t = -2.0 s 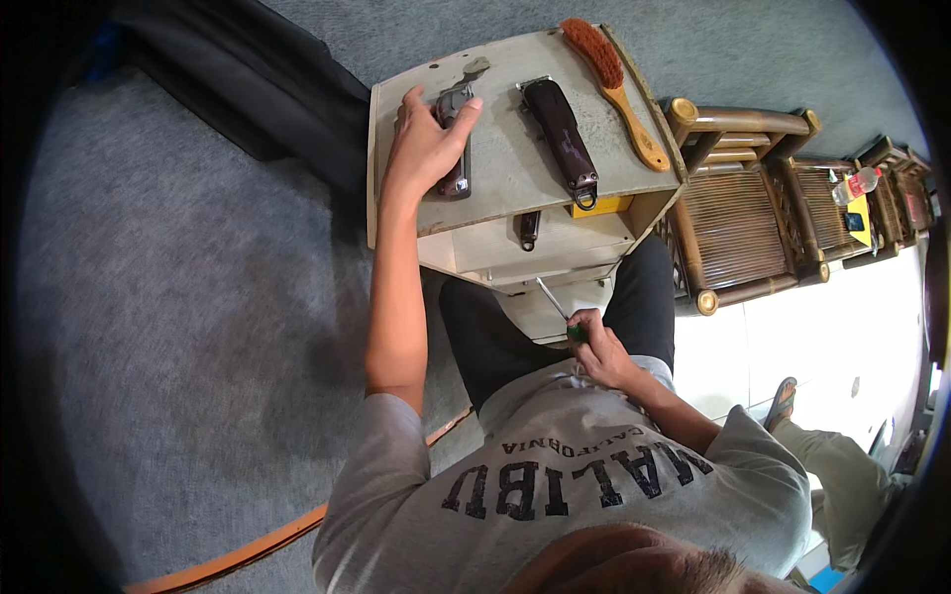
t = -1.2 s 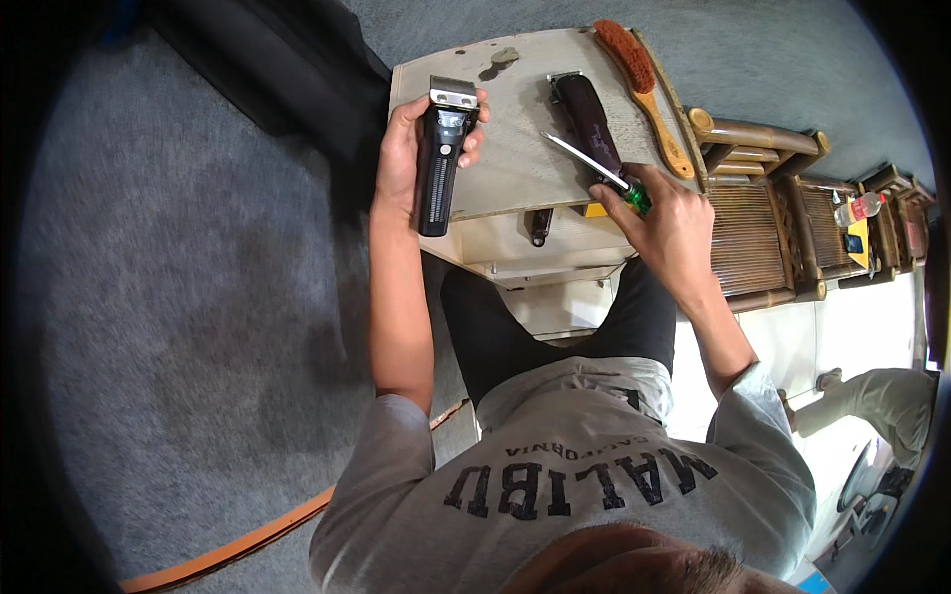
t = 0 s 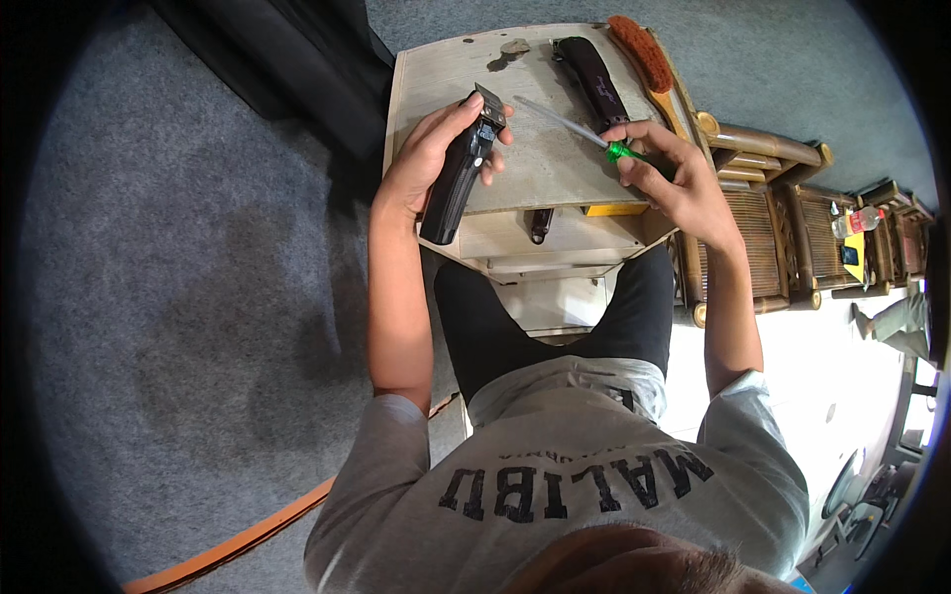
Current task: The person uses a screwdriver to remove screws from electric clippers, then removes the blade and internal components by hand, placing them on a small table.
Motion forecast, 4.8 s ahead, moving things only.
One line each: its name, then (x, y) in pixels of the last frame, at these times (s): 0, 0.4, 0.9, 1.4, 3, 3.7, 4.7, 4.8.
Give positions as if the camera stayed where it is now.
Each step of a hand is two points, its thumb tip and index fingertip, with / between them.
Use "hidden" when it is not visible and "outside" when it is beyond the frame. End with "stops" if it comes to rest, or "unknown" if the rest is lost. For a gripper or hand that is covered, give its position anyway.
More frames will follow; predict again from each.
black hair clipper: (459, 169) (456, 181) (455, 190) (458, 196) (460, 216) (458, 211) (453, 178) (454, 181)
green-handled screwdriver: (602, 143) (604, 154) (606, 165) (607, 173) (614, 184) (603, 170) (597, 131) (599, 133)
large steel clipper blade: (489, 105) (490, 117) (486, 129) (487, 138) (507, 155) (503, 150) (494, 117) (496, 120)
left hand: (478, 97)/(511, 115) (480, 112)/(510, 124) (472, 117)/(507, 137) (467, 119)/(508, 142) (504, 148)/(519, 176) (498, 137)/(517, 168) (490, 92)/(508, 128) (493, 94)/(510, 131)
right hand: (623, 168)/(612, 146) (629, 179)/(611, 158) (636, 188)/(613, 166) (637, 193)/(612, 170) (630, 176)/(607, 179) (618, 187)/(599, 170) (620, 144)/(622, 118) (623, 143)/(625, 122)

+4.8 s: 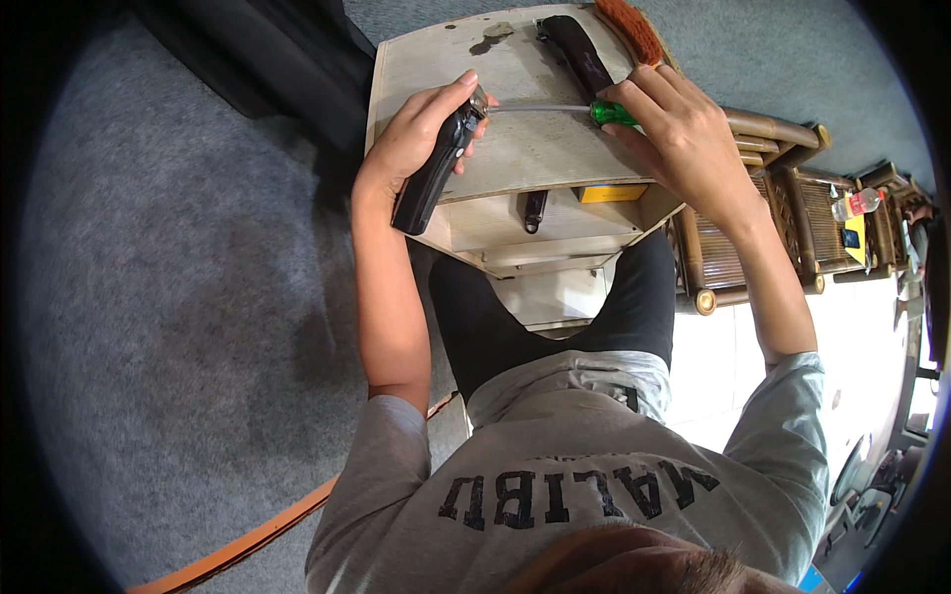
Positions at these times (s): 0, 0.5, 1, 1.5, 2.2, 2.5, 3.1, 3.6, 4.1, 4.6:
right hand: (613, 118)/(614, 95) (616, 127)/(616, 97) (616, 128)/(619, 100) (612, 129)/(620, 104) (611, 136)/(611, 106) (613, 146)/(613, 119) (609, 147)/(613, 116) (607, 147)/(606, 113) (611, 130)/(607, 99) (596, 109)/(585, 94)

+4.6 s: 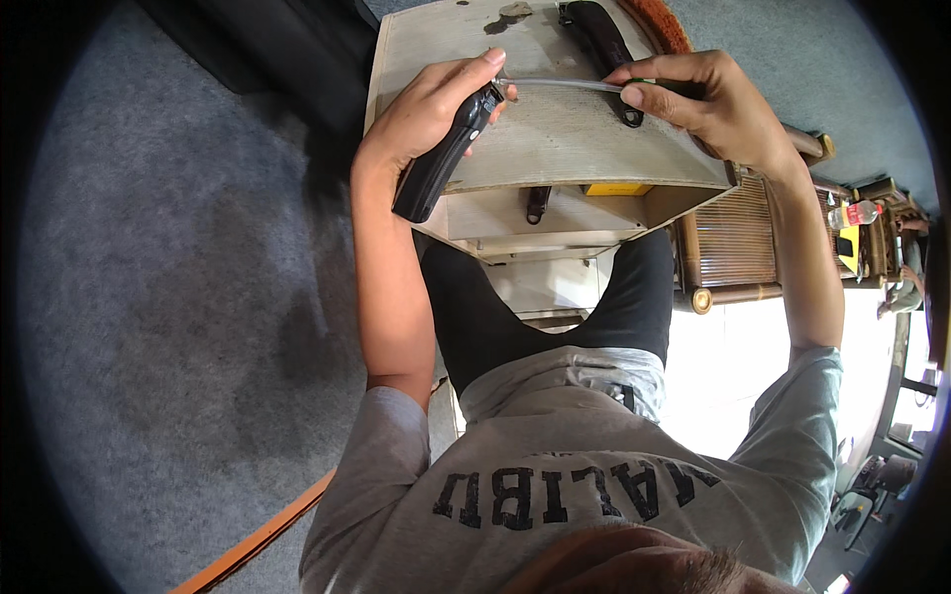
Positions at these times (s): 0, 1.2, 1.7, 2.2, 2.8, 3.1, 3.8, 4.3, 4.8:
black hair clipper: (443, 154) (444, 153) (447, 153) (444, 151) (451, 132) (448, 130) (442, 128) (469, 152) (480, 159)
green-handled screwdriver: (609, 88) (615, 79) (617, 78) (613, 92) (601, 117) (602, 112) (562, 92) (554, 86) (554, 86)
large steel clipper blade: (499, 80) (502, 82) (504, 82) (498, 78) (494, 64) (491, 60) (478, 52) (496, 66) (502, 68)
left hand: (502, 49)/(509, 101) (511, 55)/(512, 103) (510, 51)/(513, 103) (505, 50)/(510, 100) (502, 31)/(497, 81) (497, 31)/(498, 78) (469, 25)/(498, 69) (472, 40)/(513, 81) (481, 43)/(514, 90)
right hand: (627, 104)/(613, 87) (635, 92)/(646, 70) (643, 97)/(651, 67) (630, 118)/(642, 90) (608, 139)/(623, 121) (607, 134)/(623, 124) (572, 136)/(577, 98) (528, 83)/(528, 52) (505, 95)/(519, 66)

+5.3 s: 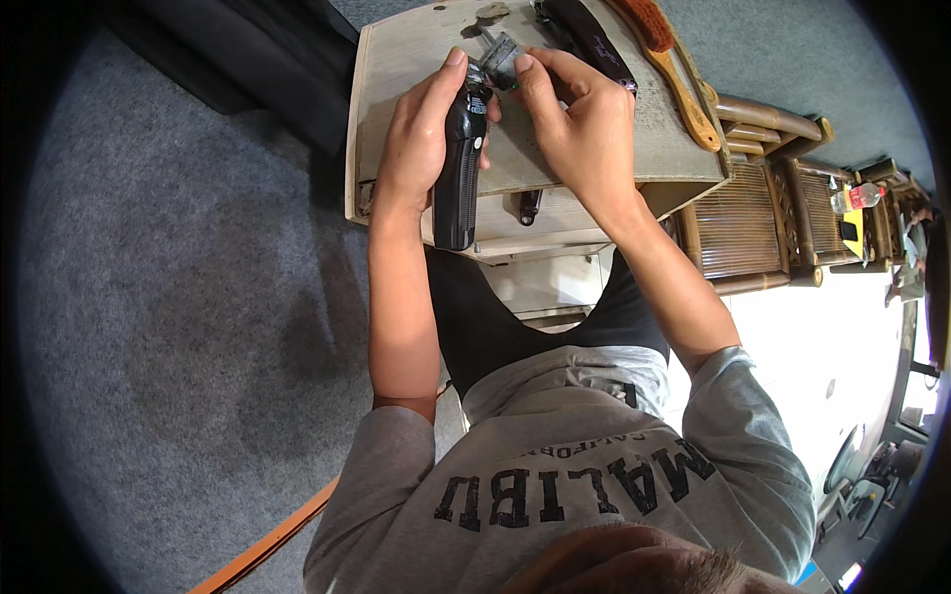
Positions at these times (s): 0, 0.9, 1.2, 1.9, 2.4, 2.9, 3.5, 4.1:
black hair clipper: (461, 163) (440, 176) (445, 178) (445, 185) (443, 180) (441, 172) (453, 169) (472, 173)
large steel clipper blade: (501, 61) (493, 87) (495, 90) hidden hidden hidden hidden hidden
small steel cutter blade: (474, 73) (434, 89) (447, 91) (457, 102) (449, 93) (443, 79) (463, 78) (478, 81)
left hand: (454, 54)/(496, 97) (371, 81)/(471, 90) (392, 77)/(489, 98) (406, 93)/(498, 112) (402, 85)/(493, 99) (401, 72)/(485, 88) (425, 71)/(489, 90) (454, 75)/(494, 87)
right hand: (524, 66)/(523, 64) (510, 85)/(513, 81) (504, 97)/(504, 91) (501, 102)/(503, 95) (501, 105)/(510, 98) (498, 116)/(514, 102) (495, 88)/(507, 68) (487, 96)/(502, 76)

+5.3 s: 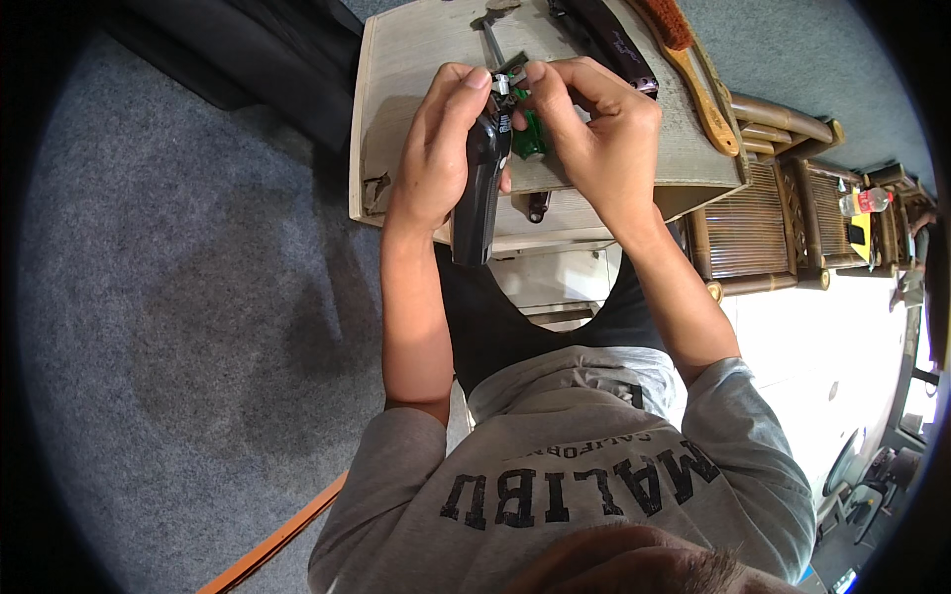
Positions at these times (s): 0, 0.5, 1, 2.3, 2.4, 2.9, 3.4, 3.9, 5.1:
black hair clipper: (481, 175) (461, 168) hidden (477, 185) (477, 185) (478, 185) (475, 184) (478, 184) (476, 173)
small steel cutter blade: (513, 68) (536, 63) (554, 95) hidden hidden hidden hidden hidden hidden
small white plastic clipper part: (501, 85) (467, 75) hidden (508, 112) (508, 111) (517, 107) (517, 103) (516, 112) (536, 87)
left hand: (477, 74)/(500, 99) (426, 66)/(487, 83) unknown
right hand: (530, 77)/(529, 83) (562, 63)/(562, 69) (554, 112)/(576, 115) (523, 122)/(509, 99) (522, 121)/(508, 97) (514, 127)/(512, 94) (529, 113)/(520, 87) (521, 126)/(518, 101) (541, 107)/(548, 59)

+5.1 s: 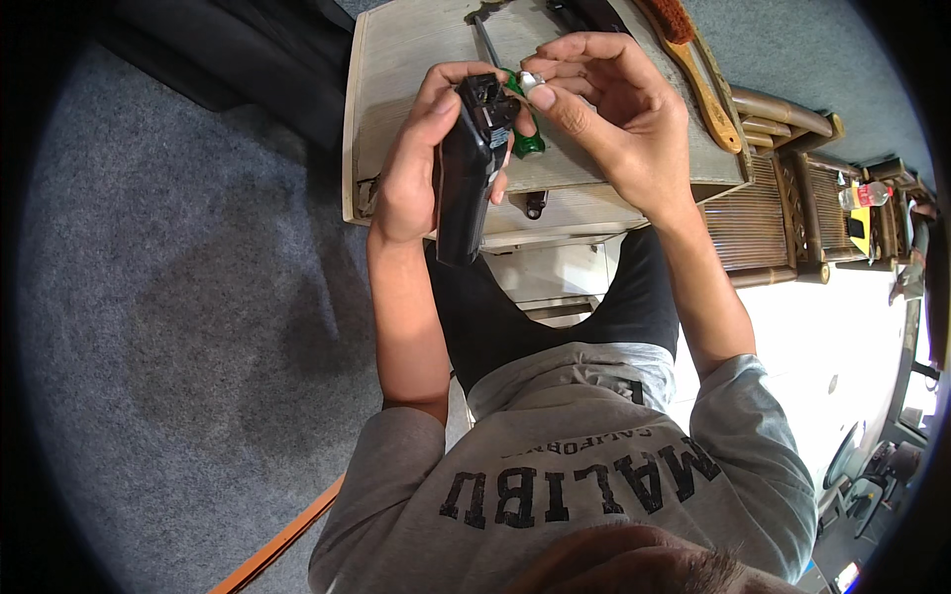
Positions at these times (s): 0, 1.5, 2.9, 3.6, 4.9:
black hair clipper: (470, 172) (472, 177) (475, 183) (476, 183) (493, 179)
small white plastic clipper part: (530, 82) (517, 101) (509, 113) (507, 114) (517, 101)
left hand: (441, 95)/(502, 80) (442, 100)/(500, 81) (461, 111)/(506, 93) (465, 113)/(506, 92) (489, 141)/(486, 76)
right hand: (536, 102)/(543, 52) (530, 112)/(521, 86) (527, 117)/(516, 98) (529, 117)/(512, 100) (528, 122)/(525, 77)

